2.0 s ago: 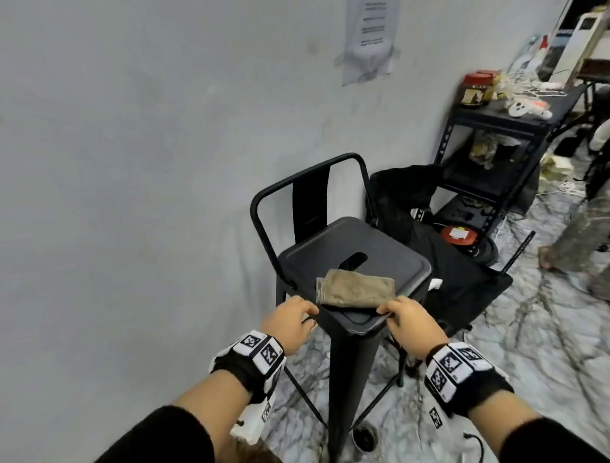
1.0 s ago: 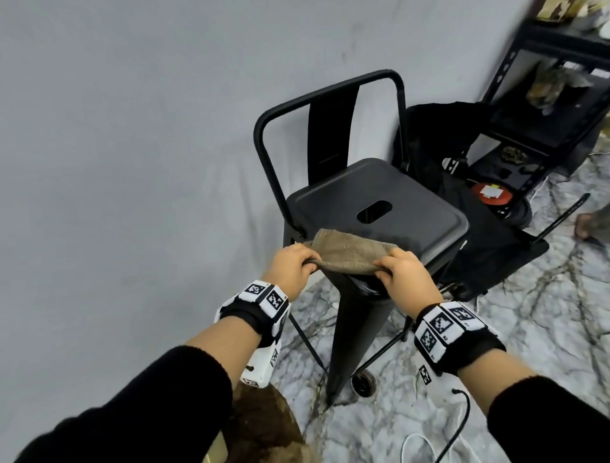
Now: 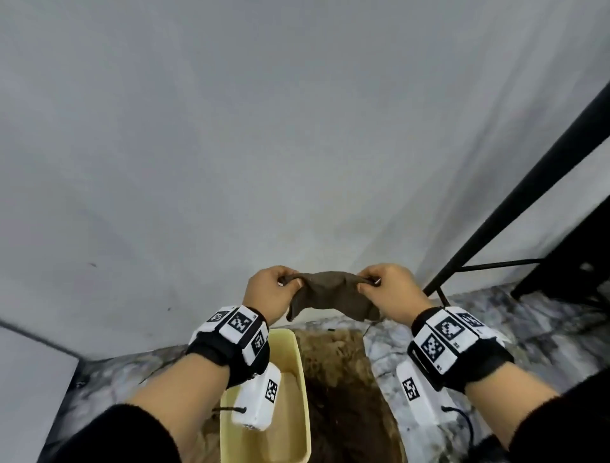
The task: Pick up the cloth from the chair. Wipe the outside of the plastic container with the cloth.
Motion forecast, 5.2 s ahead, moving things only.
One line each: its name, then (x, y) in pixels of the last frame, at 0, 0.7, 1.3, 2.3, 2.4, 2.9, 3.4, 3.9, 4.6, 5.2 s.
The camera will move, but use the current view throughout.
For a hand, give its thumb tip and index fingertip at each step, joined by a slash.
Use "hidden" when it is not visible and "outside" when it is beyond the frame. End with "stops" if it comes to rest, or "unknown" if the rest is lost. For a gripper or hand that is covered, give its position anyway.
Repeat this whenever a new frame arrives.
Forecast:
folded brown cloth: (331, 294) (314, 382) (328, 418) (318, 423) (309, 430) (258, 447) (267, 444) (319, 427) (279, 426) (321, 429)
pale yellow plastic bin: (270, 401) (270, 401) (270, 401) (253, 426) (247, 428) (253, 433) (257, 431) (259, 427) (262, 428) (263, 431)
left hand: (299, 279)/(301, 277) (306, 371)/(311, 371) (315, 419)/(322, 403) (292, 426)/(283, 397) (281, 424)/(273, 396) (242, 423)/(240, 403) (239, 416)/(237, 391) (231, 416)/(229, 391) (234, 416)/(232, 391) (244, 415)/(245, 383)
right hand: (360, 282)/(353, 282) (321, 362)/(311, 368) (321, 417)/(329, 391) (308, 427)/(312, 398) (301, 429)/(305, 400) (259, 437)/(256, 416) (265, 438)/(263, 414) (318, 421)/(318, 403) (280, 421)/(277, 400) (320, 420)/(323, 404)

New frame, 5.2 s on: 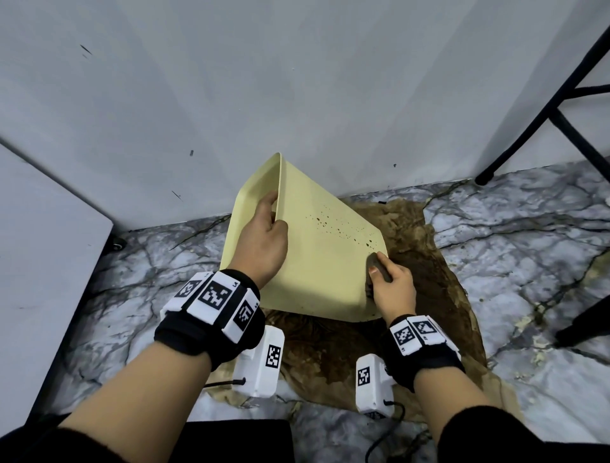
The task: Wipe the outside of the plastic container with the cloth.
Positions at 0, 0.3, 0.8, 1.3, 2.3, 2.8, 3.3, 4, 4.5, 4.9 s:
folded brown cloth: (375, 272) (323, 242) (339, 248) (350, 251) (376, 273) (314, 227) (370, 248) (292, 226) (366, 248) (384, 263)
left hand: (278, 218)/(279, 186) (281, 213)/(284, 187) (272, 220)/(272, 193) (272, 218)/(272, 193) (277, 207)/(276, 188) (283, 204)/(283, 180) (275, 210)/(273, 185) stops
right hand: (373, 265)/(376, 252) (314, 236)/(315, 214) (335, 244)/(333, 226) (343, 246)/(342, 228) (373, 269)/(375, 253) (312, 227)/(311, 202) (371, 245)/(372, 230) (297, 225)/(289, 200) (374, 248)/(369, 230) (388, 261)/(388, 243)

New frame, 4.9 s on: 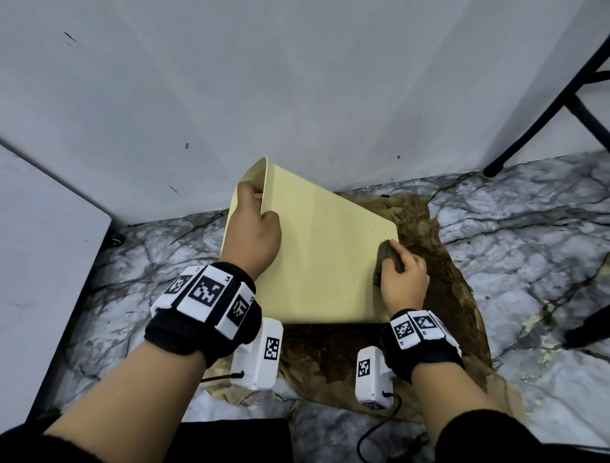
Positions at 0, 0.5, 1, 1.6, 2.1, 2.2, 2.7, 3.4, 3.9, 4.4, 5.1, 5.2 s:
folded brown cloth: (386, 261) (334, 227) (345, 221) (334, 214) (341, 210) (368, 221) (395, 243) (323, 204) (301, 208) (371, 239) (317, 208) (326, 214)
pale yellow plastic bin: (308, 248) (294, 239) (294, 243) (293, 243) (295, 243) (297, 243) (304, 240) (280, 229) (276, 233) (277, 232) (282, 233) (282, 233)
left hand: (267, 209)/(267, 185) (270, 190)/(272, 166) (263, 195)/(264, 169) (261, 194)/(257, 169) (265, 196)/(263, 171) (267, 197)/(265, 171) (281, 190)/(293, 168) (286, 183)/(278, 156) (276, 179)/(275, 159) (275, 177)/(281, 159) (283, 172)/(283, 157) (278, 173)/(280, 157)
right hand: (389, 258)/(390, 240) (333, 222)/(335, 199) (348, 224)/(351, 198) (327, 218)/(331, 190) (342, 211)/(343, 184) (371, 224)/(374, 199) (397, 241)/(406, 222) (323, 202)/(322, 174) (305, 198)/(298, 174) (375, 230)/(371, 214) (322, 197)/(313, 174) (335, 204)/(326, 183)

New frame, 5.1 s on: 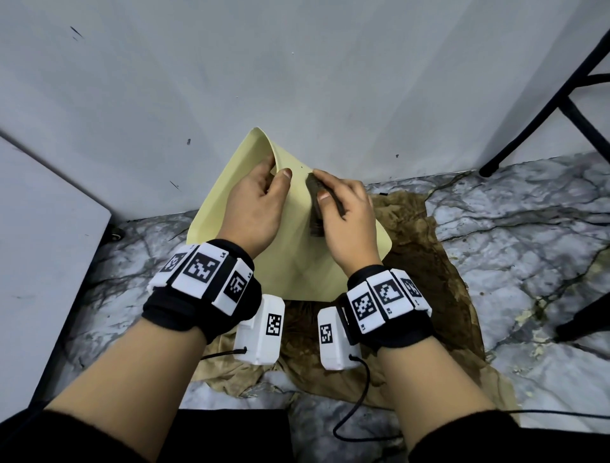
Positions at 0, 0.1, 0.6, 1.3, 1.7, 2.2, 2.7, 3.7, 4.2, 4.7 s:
folded brown cloth: (318, 202) (327, 209) (353, 229) (284, 208) (330, 220) (385, 235) (310, 201) (352, 218) (343, 210) (384, 231)
pale yellow plastic bin: (284, 226) (284, 226) (280, 226) (288, 225) (290, 225) (296, 223) (298, 224) (299, 222) (302, 223) (297, 223)
left hand: (286, 166)/(286, 153) (282, 167)/(283, 152) (266, 174)/(264, 153) (256, 178)/(256, 157) (253, 180)/(254, 158) (260, 176)/(264, 154) (264, 175)/(268, 151) (271, 172)/(267, 145) (273, 174)/(268, 144) (266, 173)/(262, 144)
right hand: (323, 191)/(315, 170) (335, 199)/(328, 179) (358, 219)/(350, 203) (280, 203)/(276, 178) (335, 215)/(332, 195) (386, 229)/(388, 216) (316, 202)/(314, 179) (346, 215)/(348, 193) (341, 211)/(342, 189) (381, 227)/(384, 209)

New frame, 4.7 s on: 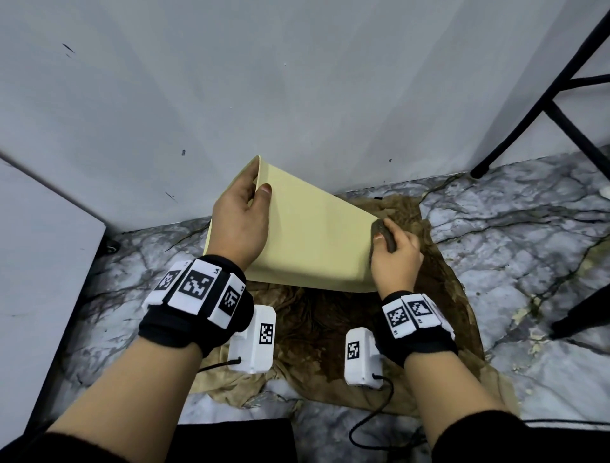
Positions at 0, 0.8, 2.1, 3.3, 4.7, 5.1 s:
folded brown cloth: (381, 236) (357, 218) (294, 199) (359, 226) (325, 238) (372, 258)
left hand: (263, 184)/(258, 156) (277, 186)/(271, 153) (272, 176)/(264, 157) (265, 183)/(260, 163) (277, 200)/(270, 180) (272, 199)/(267, 180)
right hand: (378, 232)/(380, 215) (362, 214)/(361, 195) (295, 202)/(293, 174) (360, 221)/(357, 202) (327, 228)/(321, 210) (373, 247)/(369, 236)

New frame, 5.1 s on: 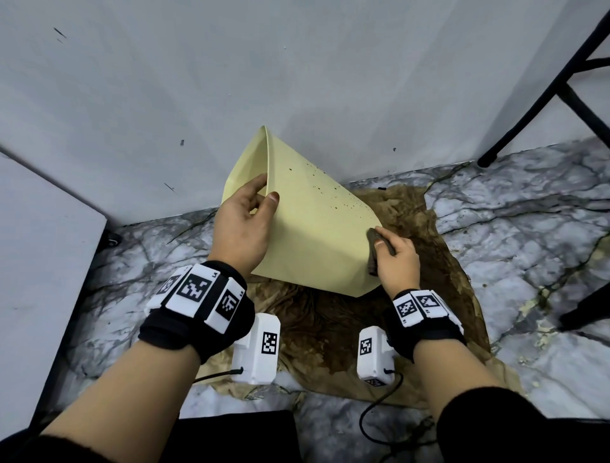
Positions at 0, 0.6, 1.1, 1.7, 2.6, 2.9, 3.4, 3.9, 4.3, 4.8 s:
folded brown cloth: (376, 249) (295, 202) (363, 245) (329, 215) (379, 249) (325, 215) (343, 222) (357, 238) (321, 214) (360, 231)
left hand: (272, 189)/(267, 169) (281, 190)/(276, 168) (274, 198)/(271, 172) (287, 208)/(285, 178) (281, 214)/(280, 186) (289, 214)/(288, 183) (285, 213)/(285, 182) (278, 200)/(273, 181) (287, 204)/(286, 180) (283, 207)/(283, 181)
right hand: (377, 238)/(372, 227) (294, 192)/(289, 172) (364, 236)/(359, 223) (325, 212)/(321, 192) (381, 242)/(379, 228) (322, 216)/(320, 194) (343, 217)/(340, 200) (358, 234)/(356, 218) (319, 216)/(319, 193) (361, 227)/(360, 207)

